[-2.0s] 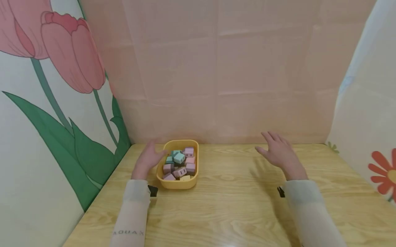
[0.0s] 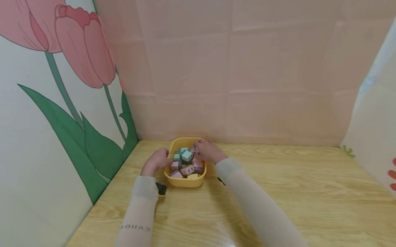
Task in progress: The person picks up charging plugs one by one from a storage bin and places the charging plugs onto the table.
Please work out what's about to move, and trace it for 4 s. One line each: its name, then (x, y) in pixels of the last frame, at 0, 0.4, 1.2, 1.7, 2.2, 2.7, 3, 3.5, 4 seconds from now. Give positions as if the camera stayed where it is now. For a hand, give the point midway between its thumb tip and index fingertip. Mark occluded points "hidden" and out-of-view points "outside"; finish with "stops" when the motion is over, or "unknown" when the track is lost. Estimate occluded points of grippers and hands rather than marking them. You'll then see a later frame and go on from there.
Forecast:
lilac charging plug: (195, 150) (195, 150) (196, 148) (202, 144) (216, 147) (223, 154) (228, 156) (235, 158) (234, 160)
right hand: (204, 152) (206, 150) (207, 150) (213, 145) (226, 148) (234, 155) (237, 155) (244, 156) (244, 159)

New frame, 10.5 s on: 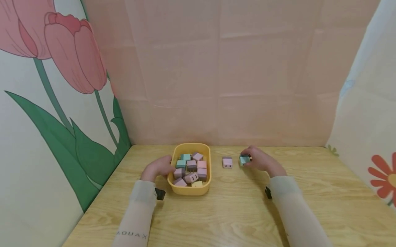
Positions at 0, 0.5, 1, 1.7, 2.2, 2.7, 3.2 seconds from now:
right hand: (253, 160) (252, 161) (251, 162) (253, 162) (253, 162) (252, 160) (244, 151)

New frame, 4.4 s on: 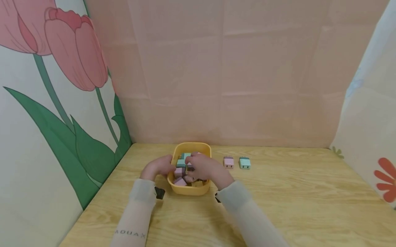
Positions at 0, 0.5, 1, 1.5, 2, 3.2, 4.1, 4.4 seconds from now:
purple charging plug: (190, 178) (189, 178) (189, 178) (190, 178) (195, 178) (197, 179) (206, 160) (222, 151)
right hand: (197, 170) (197, 177) (197, 178) (199, 179) (202, 179) (203, 181) (215, 162) (230, 153)

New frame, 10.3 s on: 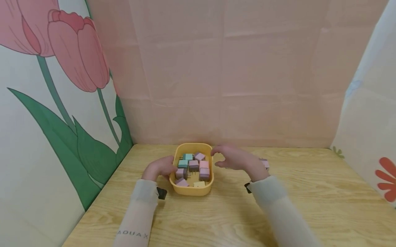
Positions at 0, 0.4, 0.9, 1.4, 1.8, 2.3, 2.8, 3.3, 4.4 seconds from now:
pale yellow charging plug: (199, 184) (199, 184) (199, 184) (199, 184) (197, 183) (197, 182) (199, 179) (201, 170) (220, 153)
right hand: (223, 161) (208, 177) (206, 183) (205, 183) (206, 183) (205, 182) (204, 183) (207, 173) (226, 154)

